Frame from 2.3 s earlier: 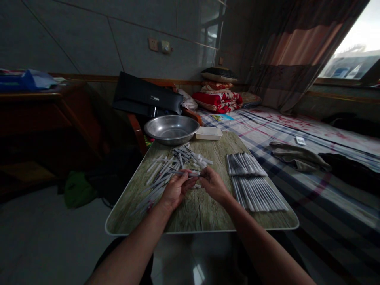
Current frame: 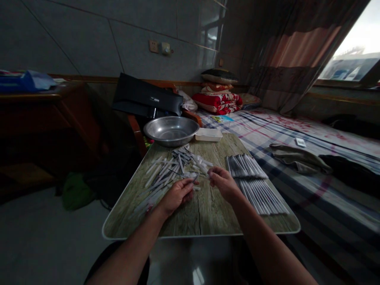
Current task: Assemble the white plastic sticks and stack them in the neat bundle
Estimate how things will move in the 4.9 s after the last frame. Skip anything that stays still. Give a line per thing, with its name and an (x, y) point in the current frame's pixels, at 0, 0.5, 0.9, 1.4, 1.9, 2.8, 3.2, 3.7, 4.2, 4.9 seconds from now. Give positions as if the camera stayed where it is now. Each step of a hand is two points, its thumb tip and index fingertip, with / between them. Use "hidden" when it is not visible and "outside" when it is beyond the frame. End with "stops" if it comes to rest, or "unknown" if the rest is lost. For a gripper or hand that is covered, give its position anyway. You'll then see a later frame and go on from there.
white plastic pen barrel: (189, 183) (193, 186) (197, 186) (200, 184) (202, 184) (200, 190) (245, 184) (259, 198) (248, 196) hidden
translucent pen cap: (210, 172) (208, 173) (207, 179) (207, 181) (208, 181) hidden hidden hidden hidden hidden
left hand: (195, 184)/(199, 184) (198, 188)/(202, 188) (198, 189)/(203, 188) (200, 189)/(205, 189) (200, 188)/(205, 185) (202, 193)/(199, 189) (193, 182)/(194, 172) (189, 177)/(191, 171) (180, 172)/(182, 168) (166, 168)/(168, 164)
right hand: (209, 174)/(209, 175) (207, 174)/(206, 174) (209, 171)/(204, 177) (209, 172)/(194, 183) (212, 171)/(196, 182) (206, 193)/(205, 194) (257, 192)/(257, 196) (266, 202)/(269, 208) (249, 190)/(253, 197) (192, 178)/(190, 180)

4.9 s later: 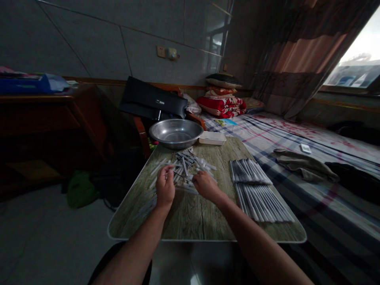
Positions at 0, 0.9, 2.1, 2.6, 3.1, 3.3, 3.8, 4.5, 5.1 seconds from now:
white plastic pen barrel: (167, 174) (165, 174) (176, 176) (192, 182) (192, 183) (192, 183) (185, 178) (179, 174) (183, 175)
thin dark pen refill: hidden hidden (196, 183) (212, 177) (212, 174) (208, 176) hidden hidden hidden
left hand: (170, 170)/(173, 167) (168, 171)/(167, 167) (178, 172)/(176, 169) (196, 184)/(198, 179) (197, 186)/(199, 181) (197, 187)/(199, 181) (185, 175)/(179, 161) (184, 174)/(182, 166) (188, 177)/(188, 169)
right hand: (196, 181)/(193, 184) (183, 188)/(183, 187) (199, 187)/(197, 184) (225, 169)/(221, 170) (227, 168)/(221, 169) (220, 171)/(214, 173) (204, 188)/(197, 184) (197, 168)/(193, 166) (196, 169)/(193, 167)

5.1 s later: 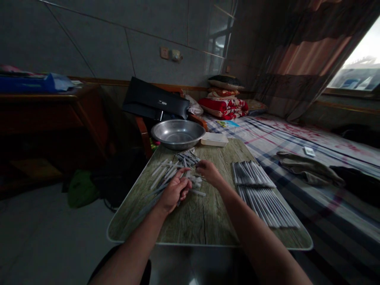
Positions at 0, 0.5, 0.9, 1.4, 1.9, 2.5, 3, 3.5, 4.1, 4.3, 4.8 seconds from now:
white plastic pen barrel: (185, 176) (195, 182) (196, 184) (196, 184) (197, 185) (198, 185) (199, 186) (194, 180) (181, 177) (182, 176) (189, 177)
small pen tip: (198, 168) (205, 177) (202, 179) hidden hidden hidden hidden hidden hidden hidden hidden
left hand: (190, 178)/(190, 170) (199, 184)/(202, 181) (198, 186)/(202, 180) (198, 188)/(203, 183) (198, 188)/(203, 184) (198, 190)/(204, 186) (197, 191)/(204, 187) (193, 183)/(197, 180) (180, 172)/(178, 172) stops
right hand: (197, 170)/(194, 168) (205, 179)/(205, 176) (204, 181)/(202, 179) (203, 183)/(202, 185) (205, 185)/(204, 185) (205, 183)/(208, 191) (204, 184)/(207, 192) (205, 178)/(204, 188) (203, 188)/(199, 187) (205, 188)/(201, 187) (202, 186)/(201, 183)

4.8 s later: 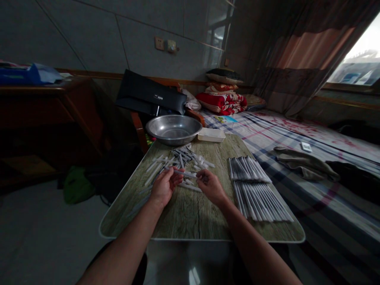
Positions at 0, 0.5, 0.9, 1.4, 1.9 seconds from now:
left hand: (174, 169)/(176, 169) (174, 168)/(175, 169) (178, 169)/(177, 170) (182, 171)/(178, 171) (186, 173)/(181, 174)
right hand: (197, 182)/(196, 179) (198, 182)/(198, 179) (195, 181)/(196, 178) (197, 183)/(194, 187) (198, 186)/(196, 192)

